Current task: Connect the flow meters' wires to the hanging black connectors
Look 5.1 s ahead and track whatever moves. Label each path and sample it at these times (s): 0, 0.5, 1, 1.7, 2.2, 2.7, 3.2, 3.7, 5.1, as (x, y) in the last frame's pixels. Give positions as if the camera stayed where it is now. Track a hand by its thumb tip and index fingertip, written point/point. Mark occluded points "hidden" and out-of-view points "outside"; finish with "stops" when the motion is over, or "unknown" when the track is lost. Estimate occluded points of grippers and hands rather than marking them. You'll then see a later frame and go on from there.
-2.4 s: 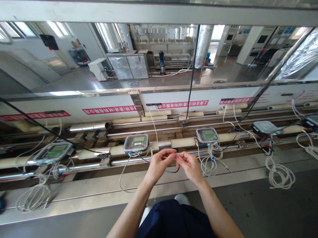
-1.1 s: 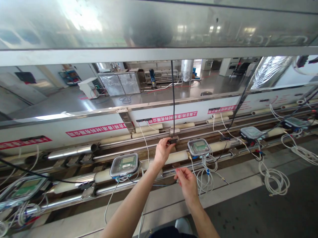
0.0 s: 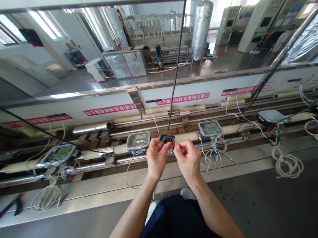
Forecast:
black connector on black cable: (167, 138) (167, 139) (169, 138) (170, 139) (170, 139) (170, 139) (171, 139) (181, 142) (186, 138)
dark flow meter wire with red tip: (170, 155) (170, 156) (171, 158) (172, 159) (172, 159) (171, 159) (172, 159) (176, 161) (174, 155)
left hand: (171, 143)/(163, 142) (171, 143)/(164, 142) (168, 144)/(165, 141) (168, 145)/(166, 142) (168, 145)/(165, 141) (168, 145)/(165, 141) (170, 145)/(168, 140) (180, 147)/(184, 149) (162, 150)/(165, 146)
right hand: (177, 146)/(177, 150) (176, 145)/(177, 149) (174, 146)/(172, 149) (175, 147)/(174, 152) (175, 147)/(174, 151) (175, 148)/(174, 152) (175, 148)/(174, 149) (183, 149)/(184, 149) (179, 145)/(180, 147)

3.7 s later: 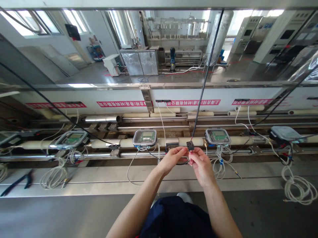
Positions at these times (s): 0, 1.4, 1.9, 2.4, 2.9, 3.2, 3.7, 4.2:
black connector on white cable: hidden (168, 145) (172, 148) (168, 142) (173, 139) stops
dark flow meter wire with red tip: (182, 163) (180, 157) (180, 156) (179, 156) stops
left hand: (188, 151)/(191, 153) (167, 150)/(169, 146) (174, 150)/(172, 145) (168, 142)/(169, 139) (175, 140)/(171, 140) (175, 142)/(170, 142) (176, 144)/(171, 142) (176, 144)/(173, 143)
right hand: (191, 153)/(191, 153) (187, 148)/(186, 150) (187, 147)/(186, 150) (184, 147)/(184, 150) stops

